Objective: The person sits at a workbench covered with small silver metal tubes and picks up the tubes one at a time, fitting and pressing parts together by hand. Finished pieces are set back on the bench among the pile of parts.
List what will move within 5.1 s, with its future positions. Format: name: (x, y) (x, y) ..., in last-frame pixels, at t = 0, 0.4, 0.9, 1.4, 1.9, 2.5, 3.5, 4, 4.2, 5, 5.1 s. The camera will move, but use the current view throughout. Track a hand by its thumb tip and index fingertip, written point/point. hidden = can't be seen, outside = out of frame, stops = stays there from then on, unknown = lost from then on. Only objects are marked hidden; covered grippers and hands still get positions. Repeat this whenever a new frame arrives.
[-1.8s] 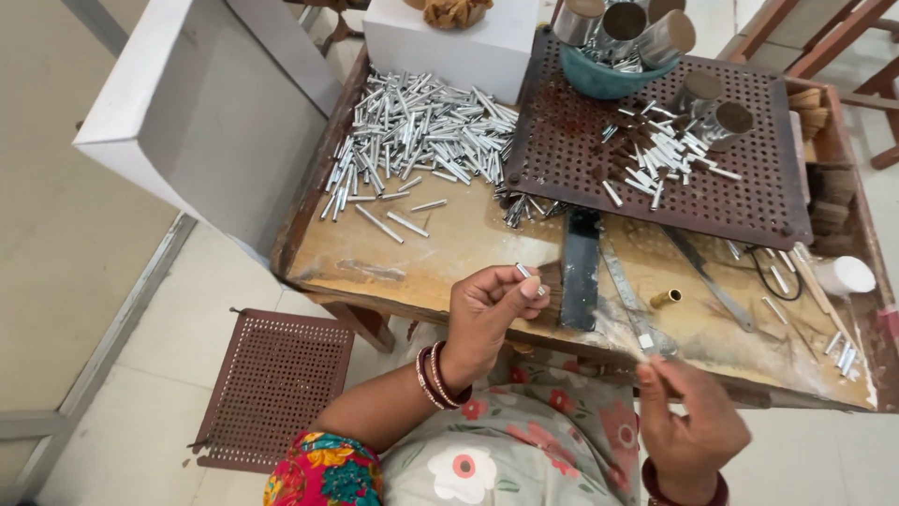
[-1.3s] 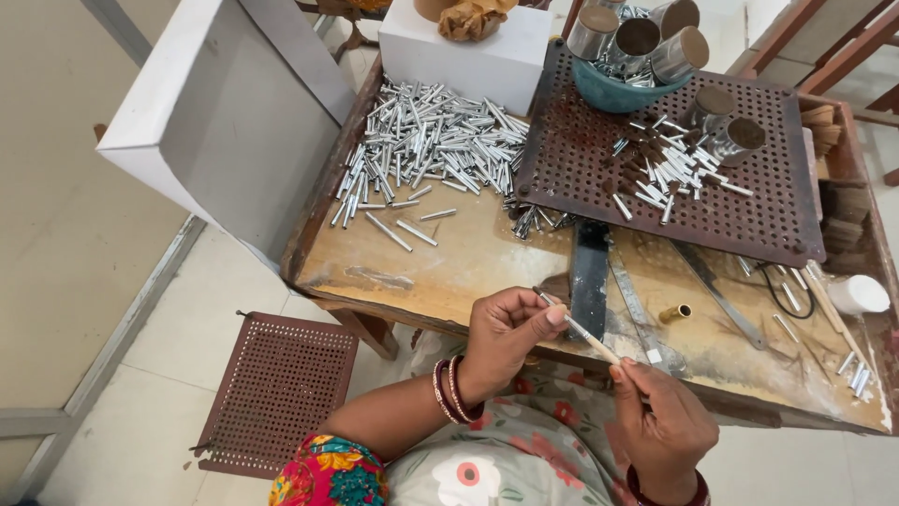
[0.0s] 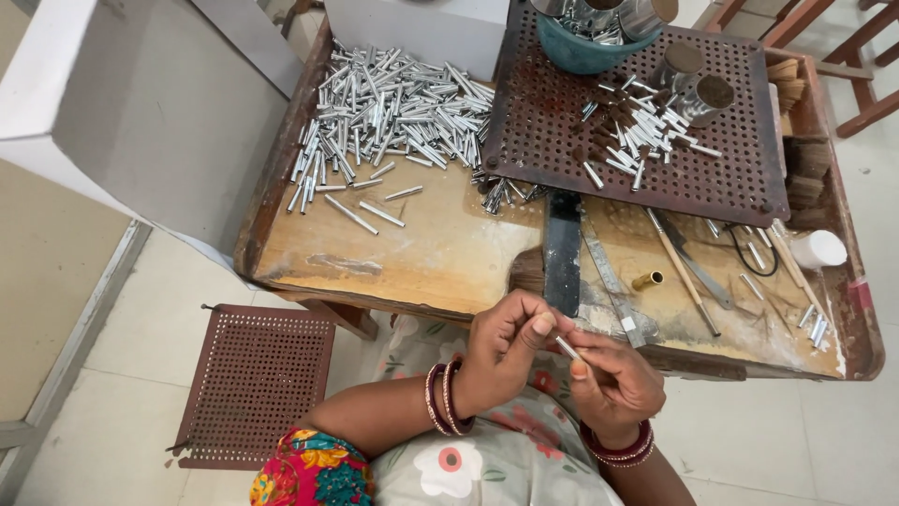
small silver tube with bristles: (567, 347) (573, 333) (618, 360) (643, 367) (654, 318) hidden hidden hidden hidden hidden hidden
tuft of brown bristles: hidden hidden hidden hidden hidden hidden (528, 284) (566, 322) (576, 320) (617, 310) (622, 309)
left hand: (546, 321)/(554, 326) (557, 332)/(565, 329) (592, 371)/(602, 352) (593, 405)/(589, 384) (583, 405)/(591, 384) (550, 317)/(533, 236) (526, 295)/(522, 283) (564, 307)/(553, 314) (578, 316)/(570, 317) (595, 322)/(588, 325) (594, 302)/(583, 309)
right hand: (576, 358)/(584, 348) (580, 351)/(586, 341) (619, 372)/(635, 367) (652, 379)/(654, 366) (661, 327)/(668, 315) (569, 313)/(573, 295) (542, 282)/(549, 282) (576, 312)/(584, 315) (580, 323)/(591, 307) (598, 334)/(603, 310) (634, 318)/(637, 312)

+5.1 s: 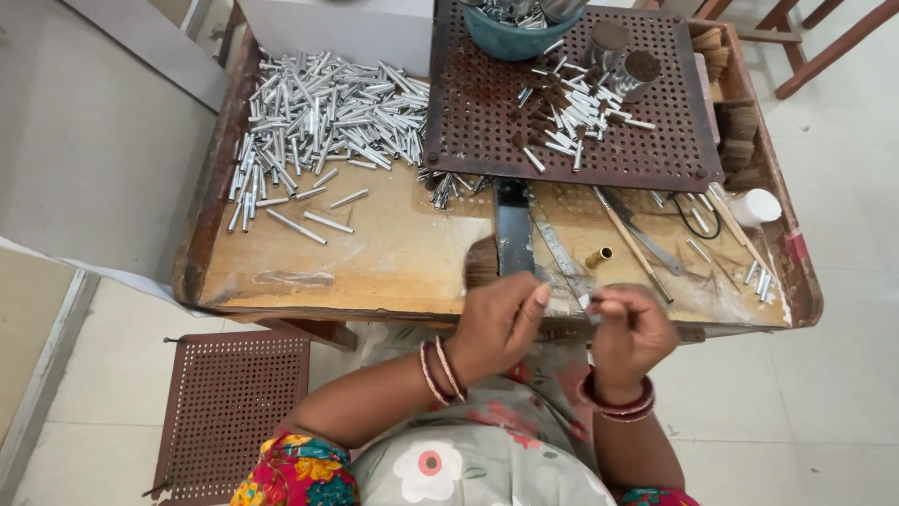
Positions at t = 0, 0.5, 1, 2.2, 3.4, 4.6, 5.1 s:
tuft of brown bristles: (580, 295) (605, 264) hidden hidden hidden (549, 283) hidden
left hand: (550, 292)/(541, 300) (599, 276)/(616, 212) (591, 275)/(615, 195) (455, 238)/(448, 228) (465, 252)/(459, 242) (527, 275)/(525, 284) (536, 297)/(533, 303)
right hand: (592, 303)/(595, 296) (625, 255)/(624, 253) (585, 306)/(608, 241) (583, 254)/(605, 249) (603, 249)/(607, 258) (652, 274)/(654, 267) (537, 315)/(541, 292)

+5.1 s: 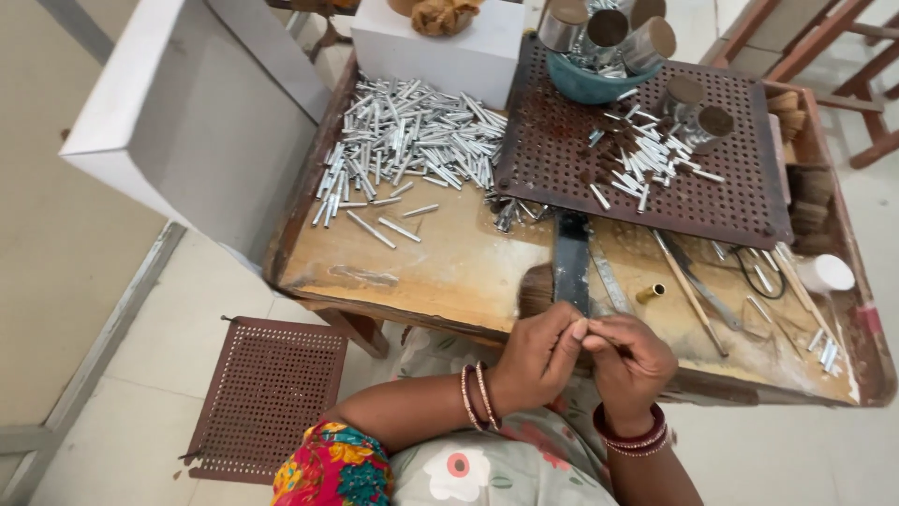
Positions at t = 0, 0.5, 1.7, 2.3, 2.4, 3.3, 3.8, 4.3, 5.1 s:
wooden stick with metal tip: (690, 292) (690, 292) (690, 292) (690, 292) (690, 292) (690, 292) (742, 300) (593, 347) (684, 284)
small silver tube: hidden hidden (587, 344) (577, 344) (574, 341) (572, 336) (528, 295) (532, 295) (546, 313)
tuft of brown bristles: hidden hidden (602, 348) (603, 354) (603, 349) hidden hidden hidden (536, 305)
left hand: (584, 325)/(580, 331) (407, 193)/(415, 175) (573, 342)/(582, 332) (567, 348)/(577, 336) (567, 344)/(570, 332) (573, 347)/(576, 335) (528, 303)/(532, 293) (529, 301)/(534, 291) (552, 320)/(545, 319)
right hand: (582, 344)/(587, 323) (643, 320)/(639, 327) (617, 345)/(610, 339) (594, 346)/(601, 336) (567, 400)/(599, 331) (608, 345)/(607, 331) (733, 345)/(741, 351) (613, 367)/(625, 359) (694, 319)/(698, 313)

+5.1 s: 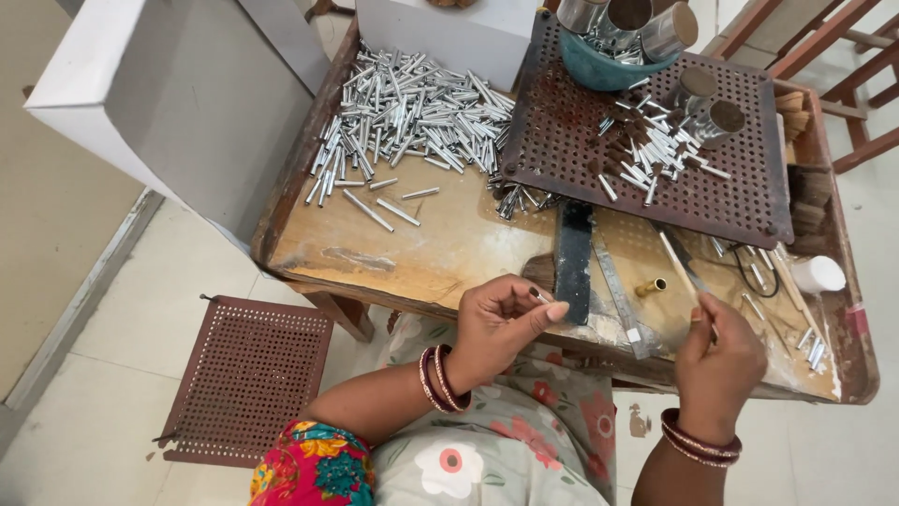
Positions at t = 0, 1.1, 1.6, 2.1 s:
small silver tube: (545, 301) (577, 357) (587, 348) (654, 369)
tuft of brown bristles: (535, 292) (566, 344) (585, 334) (648, 356)
left hand: (550, 308)/(544, 306) (557, 328)/(562, 336) (589, 356)/(592, 351) (599, 409)/(604, 387)
right hand: (689, 309)/(693, 303) (584, 374)/(590, 360) (580, 389)/(590, 395) (662, 379)/(668, 371)

